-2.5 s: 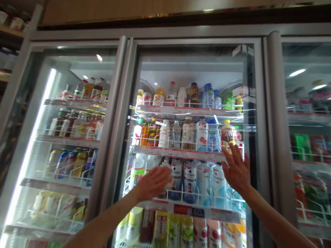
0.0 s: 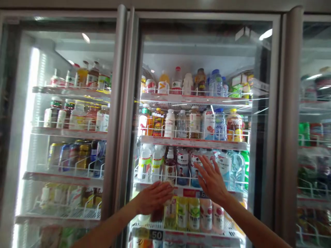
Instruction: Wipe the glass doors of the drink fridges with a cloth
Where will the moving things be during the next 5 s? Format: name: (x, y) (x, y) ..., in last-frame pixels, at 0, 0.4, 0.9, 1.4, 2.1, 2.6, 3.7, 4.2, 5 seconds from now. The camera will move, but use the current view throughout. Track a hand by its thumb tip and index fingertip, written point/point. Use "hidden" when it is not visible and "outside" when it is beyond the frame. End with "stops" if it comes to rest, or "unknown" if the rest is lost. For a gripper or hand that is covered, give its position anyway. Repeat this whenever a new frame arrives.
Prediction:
white cleaning cloth: (169, 192) (186, 178) (202, 156) (217, 148) (238, 127) (186, 112) (147, 103) (192, 105) (215, 94)
left hand: (163, 198)/(171, 190) (181, 184)/(190, 177) (201, 170)/(209, 161) (214, 163)/(222, 153) (234, 139)/(240, 130) (187, 119)/(187, 108) (150, 107)/(142, 97) (194, 114)/(195, 102) (223, 107)/(222, 96)
right hand: (201, 174)/(194, 163) (206, 177)/(200, 164) (229, 183)/(224, 168) (241, 177)/(240, 161) (263, 166)/(270, 152) (247, 157)/(253, 143) (206, 148)/(208, 137) (214, 139)/(217, 125) (257, 127)/(263, 112)

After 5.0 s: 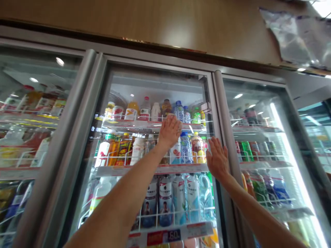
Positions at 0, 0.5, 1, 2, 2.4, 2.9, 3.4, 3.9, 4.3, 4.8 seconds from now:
white cleaning cloth: (174, 123) (202, 156) (176, 161) (117, 166) (126, 167) (161, 185) (182, 156) (194, 166) (176, 177) (132, 229)
left hand: (182, 134)/(181, 125) (200, 165)/(205, 157) (172, 175)/(179, 165) (116, 185)/(122, 170) (123, 187)/(130, 171) (156, 192)/(165, 181) (183, 171)/(188, 159) (196, 187)/(201, 175) (176, 203)/(183, 191) (122, 235)/(135, 223)
right hand: (208, 151)/(209, 138) (211, 151)/(211, 139) (195, 155)/(195, 144) (157, 165)/(155, 152) (164, 173)/(162, 160) (189, 177)/(186, 163) (208, 179)/(206, 165) (210, 177)/(209, 163) (204, 180)/(204, 166) (174, 184)/(172, 169)

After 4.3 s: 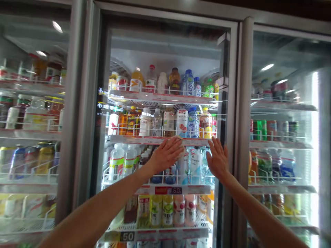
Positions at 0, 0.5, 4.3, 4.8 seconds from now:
white cleaning cloth: (179, 147) (141, 181) hidden hidden
left hand: (178, 168)/(185, 159) (133, 184)/(142, 178) unknown
right hand: (207, 152)/(208, 140) (177, 152)/(176, 140) unknown

